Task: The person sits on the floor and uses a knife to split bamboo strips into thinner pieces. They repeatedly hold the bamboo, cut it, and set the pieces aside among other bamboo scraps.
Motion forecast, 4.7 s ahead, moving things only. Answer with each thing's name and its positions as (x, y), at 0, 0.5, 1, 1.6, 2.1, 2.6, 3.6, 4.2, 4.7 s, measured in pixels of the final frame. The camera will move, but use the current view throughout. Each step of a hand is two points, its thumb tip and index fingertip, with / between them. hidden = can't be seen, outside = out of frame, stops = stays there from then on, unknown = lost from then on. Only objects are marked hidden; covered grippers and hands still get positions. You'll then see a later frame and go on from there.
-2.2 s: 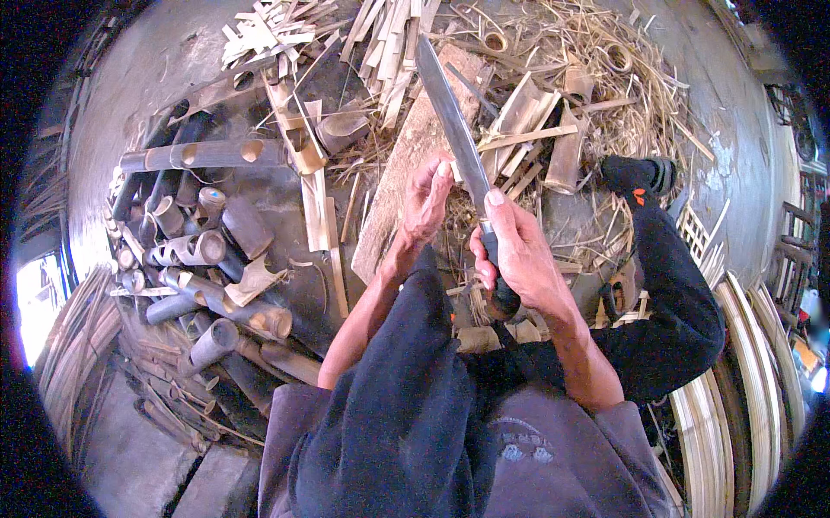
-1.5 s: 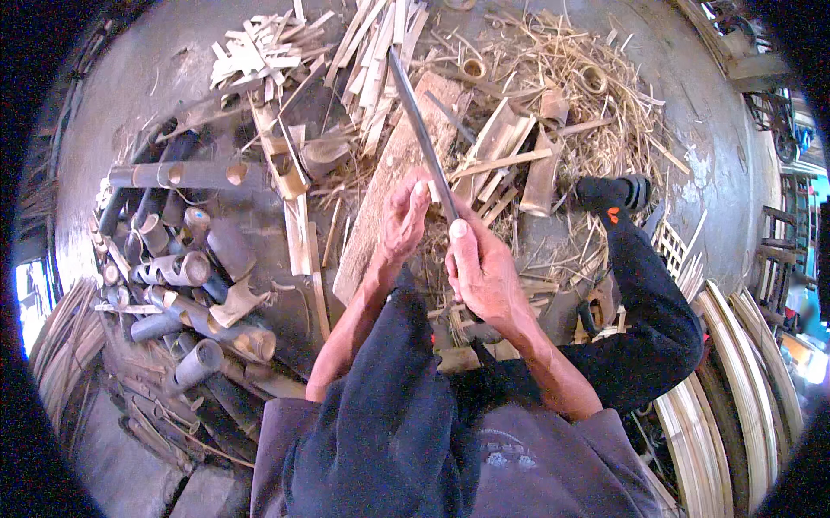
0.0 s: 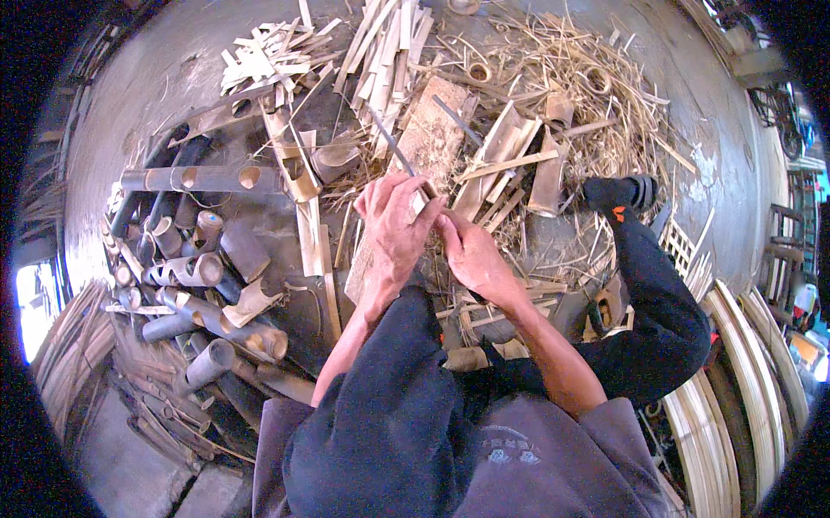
large knife with dark handle: (410, 171) (382, 193) (397, 202) (423, 207) (365, 239) (388, 230) (397, 198) (503, 151) (471, 250)
narrow bamboo strip: (420, 198) (390, 215) (393, 222) (370, 203) (372, 212) (371, 211) (382, 227) (317, 158) (381, 82)
pale flat bamboo strip: hidden (402, 211) (399, 211) (437, 125) stops
left hand: (436, 201)/(421, 178) (404, 214)/(386, 199) (402, 208)/(385, 198) (318, 194)/(322, 177) (329, 207)/(339, 241) (335, 209)/(354, 238) (385, 245)/(390, 232) (317, 150)/(327, 159) (387, 128)/(382, 111)
right hand: (439, 219)/(435, 214) (409, 236)/(419, 251) (416, 234)/(422, 246) (447, 241)/(449, 256) (402, 272)/(412, 276) (423, 258)/(425, 265) (446, 231)/(456, 223) (510, 207)/(517, 207) (476, 279)/(486, 279)

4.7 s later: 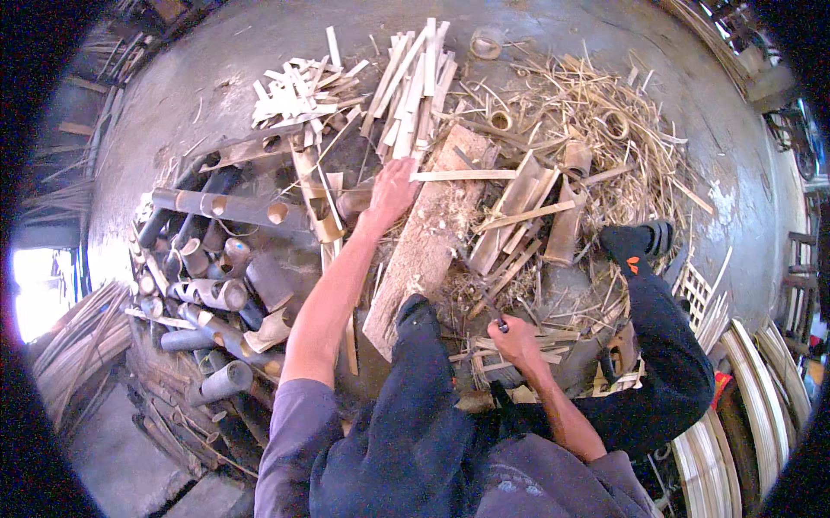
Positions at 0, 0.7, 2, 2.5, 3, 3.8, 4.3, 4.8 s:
large knife with dark handle: (488, 298) (433, 263) (454, 205) (424, 265) (528, 245) (464, 318) (467, 322) (462, 297)
pale flat bamboo strip: (462, 175) (443, 225) (429, 291) (423, 249) (318, 184) hidden hidden hidden
thin tan bamboo slat: (528, 215) (528, 215) (528, 215) (528, 215) (528, 215) (537, 212) (523, 161) hidden
left hand: (412, 175)/(408, 158) (417, 264)/(419, 272) (398, 280)/(446, 301) (423, 276)/(428, 274) (335, 187)/(342, 195) (495, 224)/(499, 208) (522, 212)/(506, 193) (501, 189)/(495, 186)
right hand: (490, 326)/(501, 326) (478, 295)/(488, 287) (492, 248)/(500, 240) (478, 284)/(489, 278) (533, 287)/(536, 296) (467, 336)/(479, 339) (466, 339)/(476, 337) (468, 332)/(481, 334)

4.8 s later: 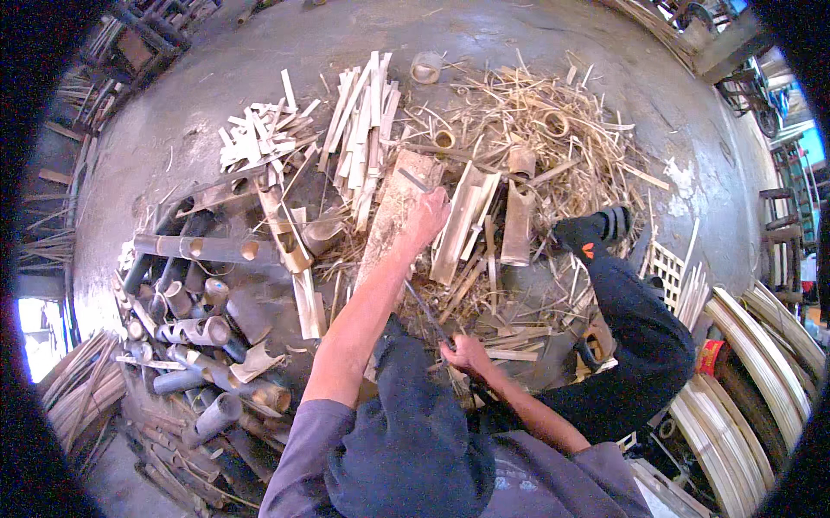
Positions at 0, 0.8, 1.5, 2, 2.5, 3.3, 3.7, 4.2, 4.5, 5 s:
large knife with dark handle: (429, 315) (432, 325) (467, 283) (413, 244) (375, 248) (374, 220) (431, 257) (369, 268) (368, 245) (363, 287)
thin gray metal strip: (421, 185) (423, 196) (425, 210) stops
wide curved bamboo piece: (459, 223) (449, 227) (345, 228) (364, 258) (363, 273) (365, 258) (371, 225) (334, 251) (353, 280) (351, 261)
tan split bamboo slat: hidden hidden hidden hidden hidden hidden (421, 245) (397, 268) stops
left hand: (450, 206)/(444, 205) (461, 210)/(442, 195) (310, 204)/(317, 196) (384, 261)/(376, 247) (388, 271)/(381, 258) (374, 273)/(362, 243) (374, 256)/(370, 251) (354, 293)/(358, 293) (367, 330)/(366, 314) (353, 301)/(365, 291)
right hand: (439, 347)/(454, 348) (439, 348)/(451, 348) (465, 310)/(477, 290) (438, 306)/(433, 286) (407, 296)/(408, 296) (405, 293)/(413, 281) (438, 287)/(442, 290) (419, 294)/(423, 274) (425, 261)/(436, 254) (426, 284)/(435, 269)

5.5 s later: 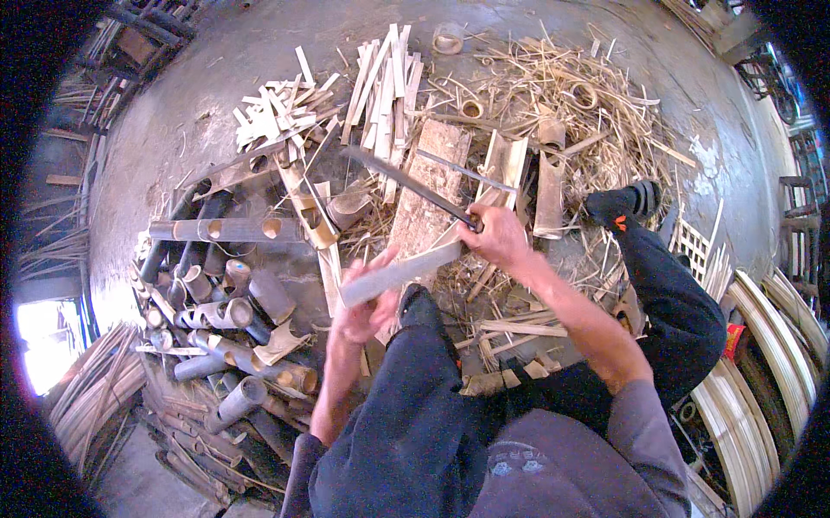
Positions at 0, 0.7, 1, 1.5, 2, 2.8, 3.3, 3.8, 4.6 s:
large knife with dark handle: (418, 188) (460, 173) (383, 268) (438, 197) (406, 209) (499, 167) (407, 184) (416, 210) (562, 160)
wide curved bamboo piece: (399, 272) (405, 250) (404, 230) (399, 241) (397, 239) (403, 265) (356, 236) (402, 237) (368, 284)
left hand: (386, 267)/(406, 249) (411, 301)/(412, 301) (390, 261)/(407, 265) (399, 248)/(409, 239) (409, 286)/(410, 272) (403, 317)/(402, 300) (403, 252)/(394, 235) (401, 293)/(402, 267) (372, 328)/(378, 321)
right hand: (460, 230)/(469, 224) (492, 206)/(501, 203) (452, 254)/(455, 238) (479, 232)/(493, 223) (463, 221)/(469, 214) (502, 185)/(515, 183) (445, 234)/(456, 229) (485, 215)/(493, 205) (566, 182)/(575, 189)

